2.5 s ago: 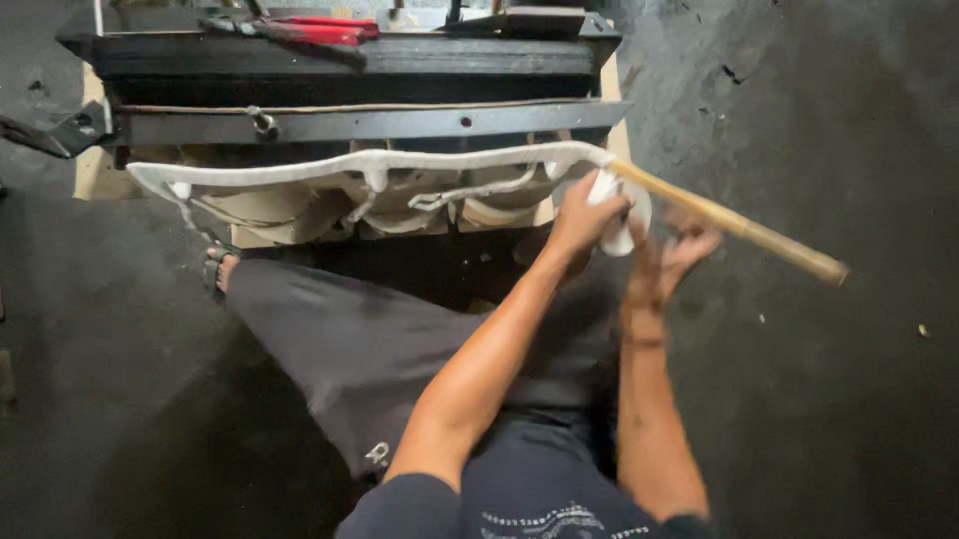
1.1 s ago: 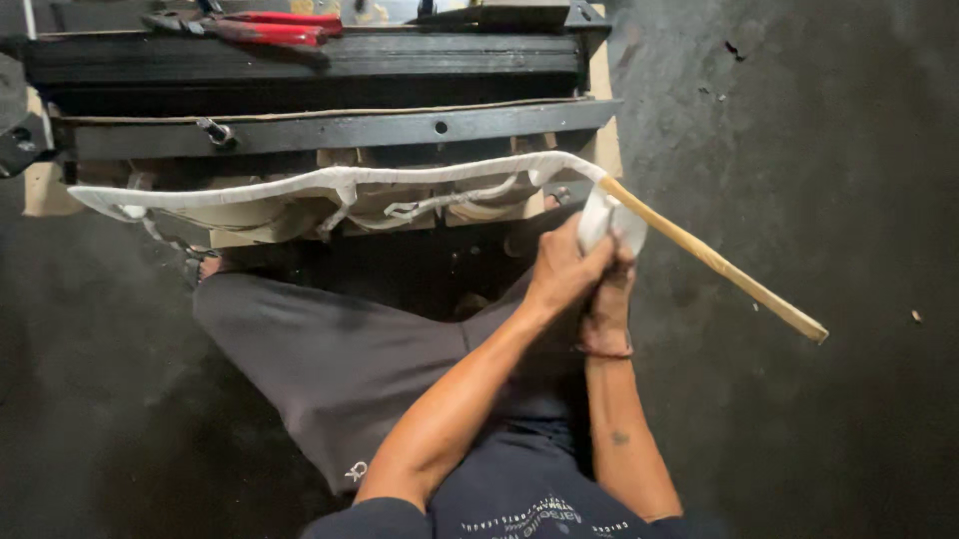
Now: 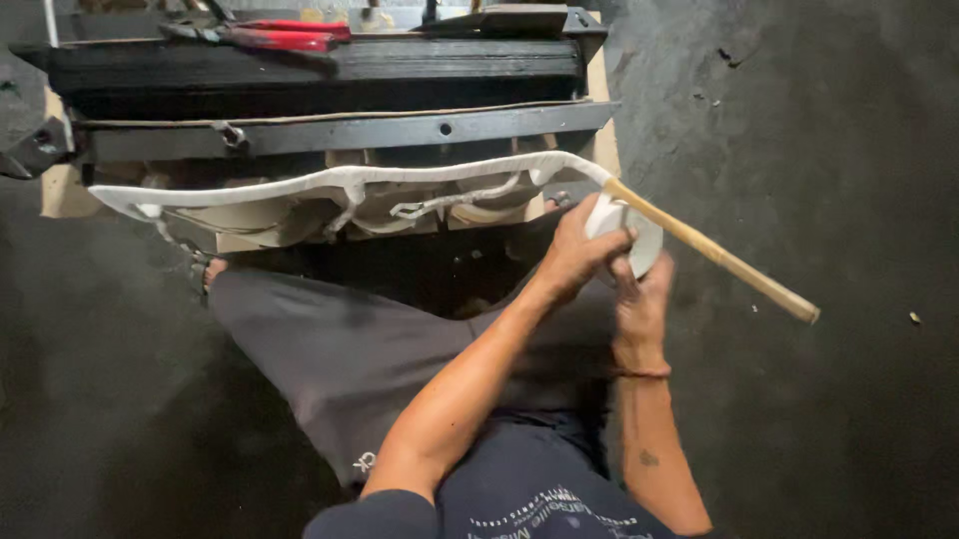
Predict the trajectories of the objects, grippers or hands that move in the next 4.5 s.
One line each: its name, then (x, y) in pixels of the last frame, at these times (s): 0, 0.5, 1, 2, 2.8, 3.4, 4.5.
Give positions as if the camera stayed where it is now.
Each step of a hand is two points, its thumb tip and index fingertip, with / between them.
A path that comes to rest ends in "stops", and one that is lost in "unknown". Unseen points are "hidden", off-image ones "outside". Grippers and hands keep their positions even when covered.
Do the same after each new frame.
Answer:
roll of white cloth tape: (626, 234) (652, 210) (526, 245) (642, 225) (637, 210) (620, 137) (625, 222)
left hand: (628, 234)/(628, 204) (670, 194)/(677, 182) (545, 245)/(513, 197) (651, 224)/(643, 185) (651, 212)/(647, 198) (650, 152)/(622, 112) (633, 226)/(628, 194)
right hand: (617, 265)/(628, 240) (811, 115)/(752, 166) (677, 165)/(683, 121) (658, 246)/(629, 221) (776, 111)/(730, 161) (703, 152)/(701, 115) (697, 216)/(711, 161)

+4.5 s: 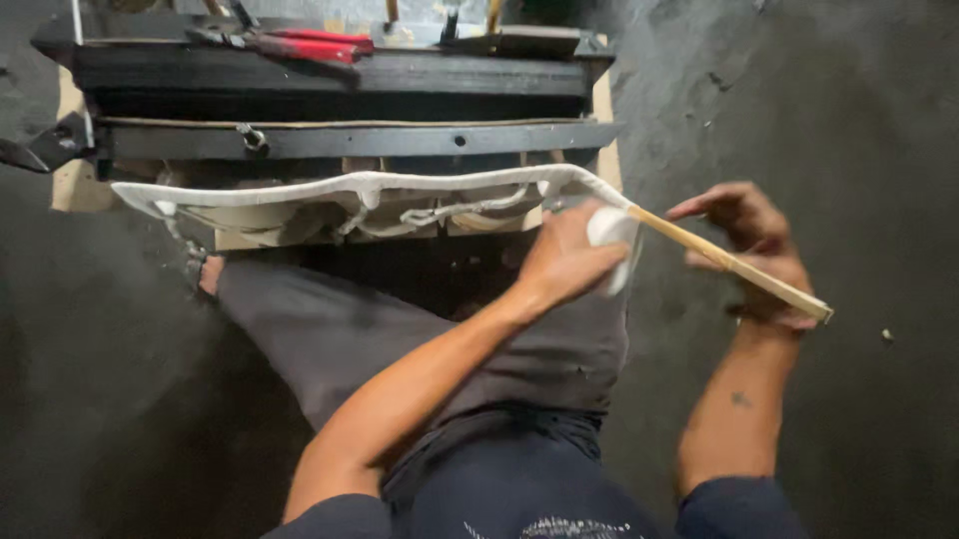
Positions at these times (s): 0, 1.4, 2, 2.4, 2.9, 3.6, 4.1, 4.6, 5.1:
roll of white cloth tape: (611, 240) (642, 263) (640, 160) (684, 256) (651, 213) (594, 163) (715, 240) (627, 162) (686, 262)
left hand: (619, 245)/(616, 211) (653, 236)/(652, 231) (670, 151)/(649, 105) (656, 270)/(636, 214) (675, 216)/(675, 211) (612, 168)/(596, 117) (652, 257)/(627, 216) (654, 170)/(634, 129) (662, 294)/(647, 270)
right hand: (683, 242)/(699, 187) (760, 204)/(720, 234) (629, 233)/(636, 183) (656, 274)/(686, 245) (731, 122)/(704, 181) (705, 209)/(696, 134) (697, 253)/(724, 232) (674, 216)/(643, 154) (692, 289)/(671, 260)

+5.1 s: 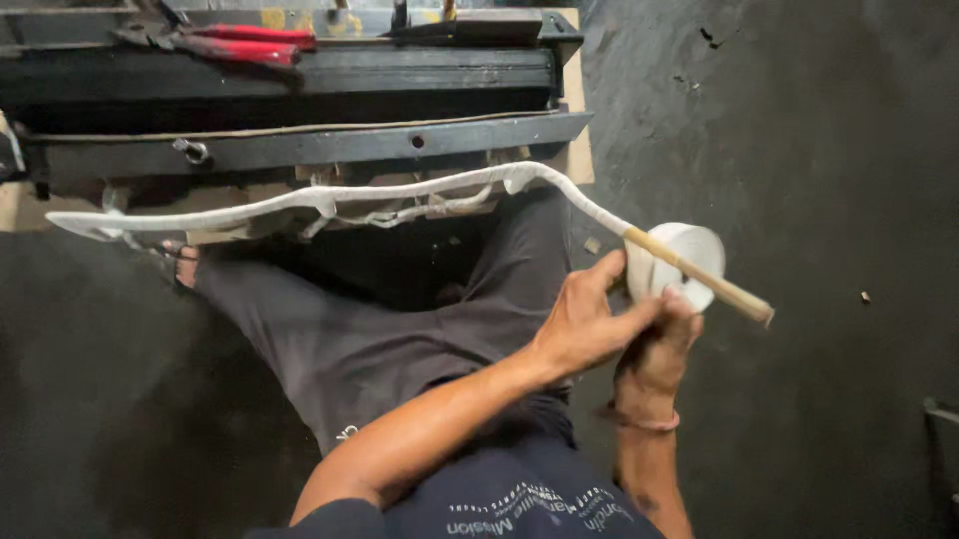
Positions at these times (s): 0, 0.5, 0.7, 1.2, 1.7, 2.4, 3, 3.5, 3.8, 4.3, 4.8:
roll of white cloth tape: (679, 268) (600, 219) (613, 195) (619, 149) (676, 178) (602, 292) (640, 192) (671, 262) (594, 243) (702, 206) (620, 307)
left hand: (652, 304)/(638, 277) (633, 216)/(605, 167) (655, 169)/(627, 122) (617, 244)/(607, 209) (618, 261)/(617, 244) (581, 270)/(581, 218) (701, 168)/(691, 90) (652, 278)/(635, 249) (624, 247)/(609, 203) (612, 201)/(603, 179) (625, 296)/(620, 263)
right hand: (684, 296)/(665, 262) (719, 258)/(654, 191) (606, 272)/(590, 235) (603, 131)/(616, 129) (701, 158)/(686, 168) (601, 309)/(559, 269) (647, 236)/(642, 164) (659, 291)/(647, 266) (753, 265)/(700, 244) (674, 240)/(684, 223) (694, 325)/(646, 311)

